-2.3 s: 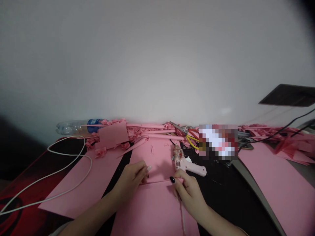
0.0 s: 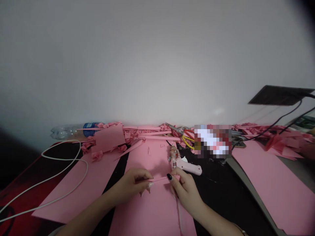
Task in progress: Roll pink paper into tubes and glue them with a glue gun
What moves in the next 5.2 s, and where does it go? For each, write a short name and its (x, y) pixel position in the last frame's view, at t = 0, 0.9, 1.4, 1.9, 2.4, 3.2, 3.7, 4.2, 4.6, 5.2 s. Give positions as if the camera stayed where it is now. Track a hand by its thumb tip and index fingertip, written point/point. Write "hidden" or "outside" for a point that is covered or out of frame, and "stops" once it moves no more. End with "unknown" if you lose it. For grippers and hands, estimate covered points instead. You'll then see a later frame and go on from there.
narrow folded pink paper tube: (160, 179) (160, 174) (159, 178) (160, 181) (163, 187) (164, 186) (161, 179) (126, 151) (127, 155) (127, 157)
left hand: (152, 183)/(150, 189) (149, 174)/(152, 173) (153, 186)/(148, 189) (156, 191)/(145, 195) (159, 194)/(147, 200) (156, 189)/(149, 197) (155, 187)/(156, 184) (126, 154)/(132, 147) (128, 153)/(129, 156) (152, 183)/(160, 168)
right hand: (169, 174)/(172, 184) (170, 171)/(173, 183) (168, 173)/(172, 185) (164, 175)/(166, 178) (166, 174)/(170, 182) (167, 173)/(170, 181) (169, 171)/(170, 175) (177, 167)/(172, 169) (177, 167)/(173, 172) (193, 170)/(182, 159)

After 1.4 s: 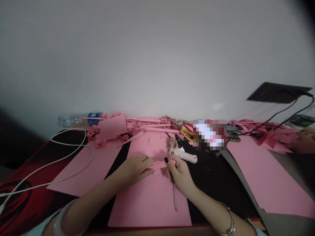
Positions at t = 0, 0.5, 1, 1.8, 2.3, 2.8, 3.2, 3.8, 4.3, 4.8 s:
narrow folded pink paper tube: (158, 163) (159, 165) (162, 170) (162, 170) (160, 164) (128, 139) (129, 142) stops
pale pink glue gun: (180, 153) (180, 153) (180, 153) (180, 153) (180, 153) (180, 153) (180, 153) (178, 153) (193, 157) (197, 157)
wide pink paper sheet: (152, 179) (152, 179) (152, 179) (152, 179) (152, 179) (152, 179) (152, 179) (152, 179) (152, 179) (153, 172)
left hand: (153, 170)/(148, 172) (155, 174)/(146, 176) (158, 176)/(147, 181) (155, 172)/(148, 179) (155, 170)/(156, 169) (128, 142)/(134, 136) (130, 141)/(131, 144) (152, 168)/(160, 156) (153, 171)/(160, 157) (152, 173)/(160, 155)
right hand: (167, 159)/(170, 169) (163, 160)/(165, 163) (165, 159)/(168, 166) (166, 159)/(168, 166) (168, 156)/(168, 161) (175, 153)/(171, 155) (175, 153)/(171, 158) (189, 158)/(180, 149) (208, 162)/(197, 151) outside/(155, 189)

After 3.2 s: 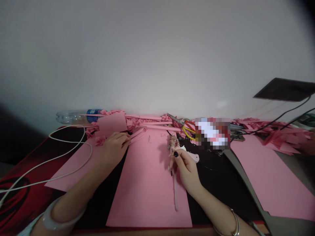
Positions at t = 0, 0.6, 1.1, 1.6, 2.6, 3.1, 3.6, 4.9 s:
pale pink glue gun: (182, 151) (179, 152) (194, 156) (199, 157) stops
wide pink paper sheet: (151, 172) (151, 172) (151, 172) (152, 172) (155, 164) (155, 166) (154, 164) (130, 182)
left hand: (130, 139)/(131, 142) (152, 167)/(160, 154) (153, 170)/(161, 156) (152, 173)/(161, 154) (159, 231)/(176, 188) (160, 232)/(175, 187) (153, 176)/(140, 188) unknown
right hand: (176, 153)/(172, 158) (191, 158)/(182, 148) (210, 161)/(199, 150) outside/(155, 189) (195, 178)/(190, 168) (182, 175)/(182, 179) (178, 160)/(179, 173) (167, 164)/(169, 175)

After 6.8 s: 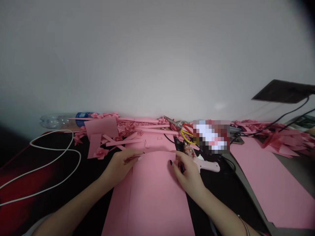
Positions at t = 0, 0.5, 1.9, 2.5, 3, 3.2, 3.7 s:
long pink paper sheet: (158, 195) (159, 199) (150, 209) (150, 212) (149, 215) (153, 220) (156, 204)
left hand: (139, 157)/(143, 154) (139, 161)/(150, 156) (143, 167)/(152, 166) (142, 167)/(150, 166) (143, 161)/(153, 157) (149, 149)/(157, 147) (154, 167)/(155, 161)
right hand: (173, 162)/(171, 153) (175, 163)/(168, 156) (170, 169)/(163, 164) (171, 168)/(163, 166) (174, 166)/(167, 153) (160, 176)/(151, 155) (176, 166)/(170, 148)

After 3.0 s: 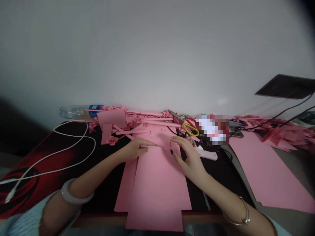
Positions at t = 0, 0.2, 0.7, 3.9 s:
long pink paper sheet: (156, 182) (157, 179) (158, 176) (155, 157)
left hand: (149, 148)/(157, 145) (154, 137)/(161, 137) (158, 154)/(159, 149) unknown
right hand: (175, 151)/(170, 140) (164, 157)/(157, 138) (178, 151)/(173, 136) (159, 132)/(159, 125)

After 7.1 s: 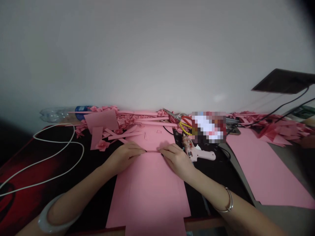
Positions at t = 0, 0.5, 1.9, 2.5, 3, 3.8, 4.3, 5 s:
long pink paper sheet: (154, 190) (156, 191) (155, 191) (155, 194) (155, 195) (155, 198) (154, 198) (157, 197)
left hand: (141, 153)/(147, 154) (139, 162)/(152, 156) (141, 168)/(155, 160) (142, 158)/(148, 157) (145, 158)/(149, 157) (145, 158)/(145, 162) (141, 161)/(142, 166) (142, 156)/(144, 156)
right hand: (165, 154)/(157, 150) (165, 160)/(154, 153) (163, 152)/(160, 153) (166, 152)/(163, 154) stops

